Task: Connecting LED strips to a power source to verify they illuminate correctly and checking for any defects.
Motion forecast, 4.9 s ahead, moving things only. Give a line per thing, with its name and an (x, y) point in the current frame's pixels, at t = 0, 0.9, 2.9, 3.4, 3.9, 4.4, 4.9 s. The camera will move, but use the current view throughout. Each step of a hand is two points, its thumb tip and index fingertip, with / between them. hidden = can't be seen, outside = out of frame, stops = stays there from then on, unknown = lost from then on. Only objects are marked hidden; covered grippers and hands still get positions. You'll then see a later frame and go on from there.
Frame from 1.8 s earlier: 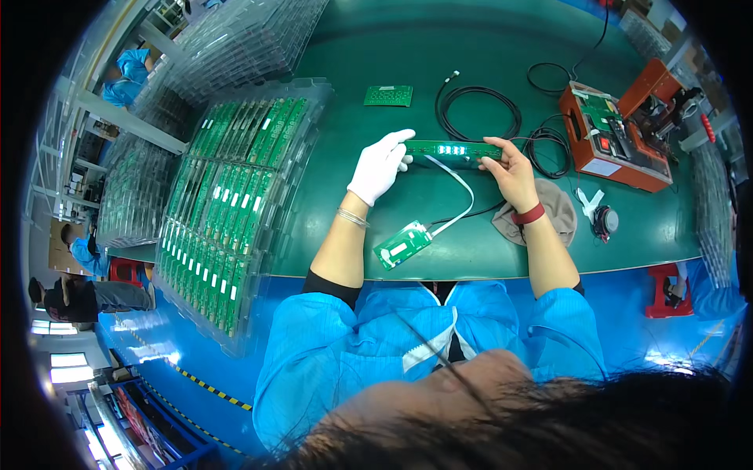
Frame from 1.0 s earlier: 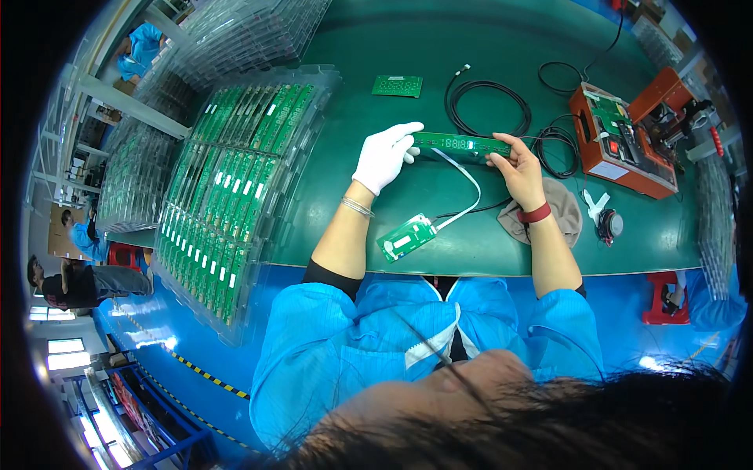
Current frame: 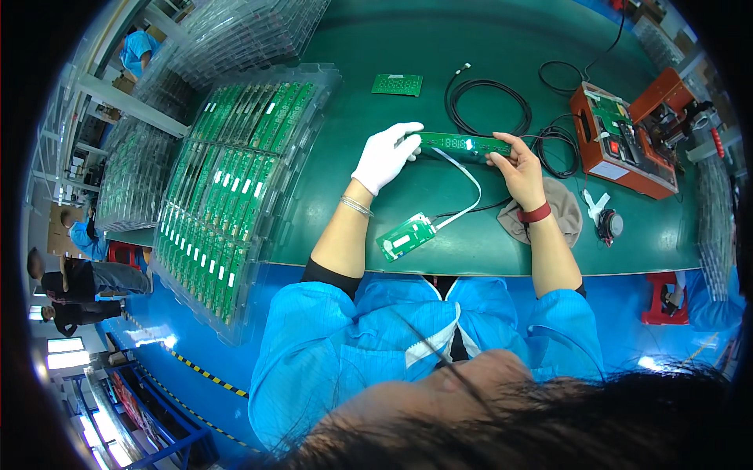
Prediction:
left hand: (413, 142)/(421, 132) (415, 143)/(416, 132) (420, 153)/(418, 131) (420, 153)/(418, 131) (420, 153)/(418, 130) (432, 162)/(429, 141) (422, 150)/(420, 129)
right hand: (493, 157)/(493, 135) (495, 154)/(493, 136) (500, 152)/(494, 137) (505, 150)/(494, 136) (505, 151)/(494, 137) (502, 151)/(502, 137) (510, 153)/(512, 133)

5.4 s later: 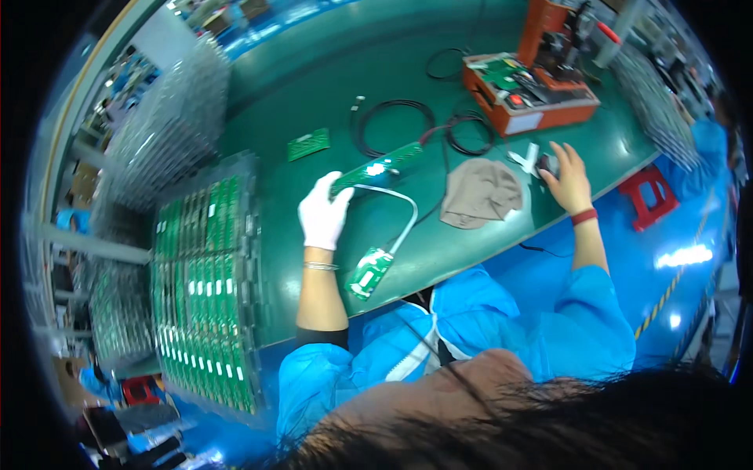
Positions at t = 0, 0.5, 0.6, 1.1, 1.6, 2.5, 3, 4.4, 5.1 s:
long green LED circuit board: (374, 169) (375, 169) (376, 169) (375, 169) (380, 169) (384, 180) (389, 155) (183, 298) hidden
small green test board with white ribbon cable: (371, 273) (371, 273) (371, 273) (371, 273) (371, 273) (371, 273) (378, 270) (387, 271) (386, 273)
thin red and black power wire: (442, 126) (442, 126) (442, 126) (442, 126) (442, 126) (453, 142) (441, 165) stops
left hand: (347, 195)/(337, 176) (344, 195)/(334, 177) (346, 194)/(336, 176) (346, 195)/(335, 178) (352, 195)/(340, 177) (364, 206)/(360, 182) (380, 191)/(371, 167) (185, 298)/(183, 292) (179, 295)/(180, 297)
right hand: (553, 171)/(555, 142) (550, 179)/(553, 153) (550, 179)/(551, 153) (532, 145)/(537, 118) (515, 123)/(512, 100) (413, 169)/(405, 171) (383, 199)/(379, 195) (392, 188)/(384, 187) (393, 186)/(386, 185)

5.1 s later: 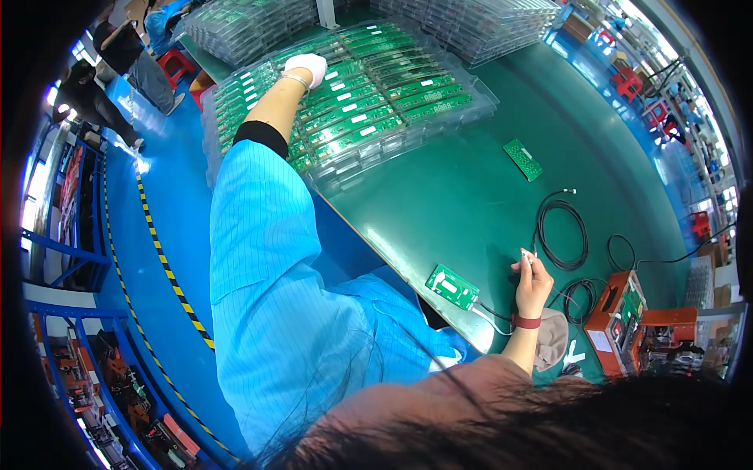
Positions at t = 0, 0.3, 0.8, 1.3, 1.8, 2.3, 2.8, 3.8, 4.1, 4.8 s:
long green LED circuit board: hidden hidden (327, 58) (485, 121) (534, 212) (537, 231) (538, 229) (523, 247) stops
thin red and black power wire: (556, 294) (556, 294) (556, 294) (556, 294) (556, 294) (556, 294) (556, 294) (577, 285) (579, 285) (590, 299)
left hand: (316, 72)/(313, 75) (319, 72)/(312, 75) (316, 69)/(311, 69) (483, 115)/(492, 111) (538, 211)/(546, 202) (539, 231)/(550, 219) (538, 233)/(547, 219) (516, 251)/(528, 246) (510, 250)/(523, 244) (506, 248)/(526, 240)
right hand: (524, 259)/(521, 251) (523, 260)/(520, 252) (522, 259)/(519, 252) (519, 260)/(516, 256) (512, 259)/(506, 259) (504, 262)/(499, 265) (500, 259)/(494, 264) (549, 264)/(536, 261) (543, 263)/(531, 263) (543, 266)/(541, 265)

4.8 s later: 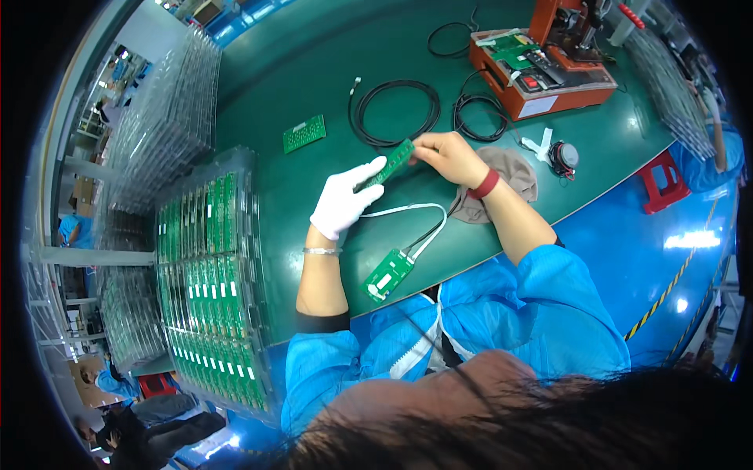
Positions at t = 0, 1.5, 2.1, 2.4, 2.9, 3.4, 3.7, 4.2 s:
thin red and black power wire: (461, 127) (389, 128) stops
left hand: (377, 195)/(380, 166) (327, 167)/(340, 166) (339, 177)/(329, 151) stops
right hand: (416, 155)/(416, 154) (422, 138)/(408, 137) (423, 155)/(403, 146) stops

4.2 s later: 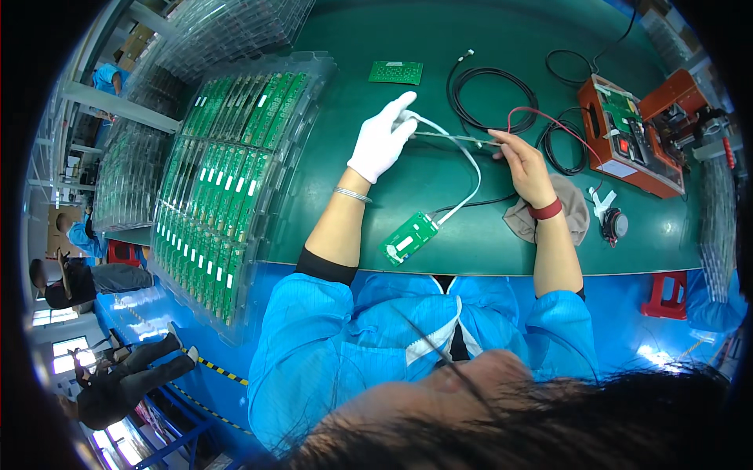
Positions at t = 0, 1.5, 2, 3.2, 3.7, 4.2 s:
long green LED circuit board: (455, 139) (468, 137) (462, 137) (465, 134) (470, 132) (476, 135)
left hand: (412, 127)/(413, 102) (417, 135)/(428, 126) (406, 131)/(421, 121) (410, 131)/(423, 121) (415, 130)/(431, 119) (418, 132)/(435, 125)
right hand: (503, 149)/(490, 135) (516, 137)/(505, 127) (499, 154)/(498, 132) (502, 148)/(499, 126) (508, 145)/(506, 124) (511, 146)/(509, 125)

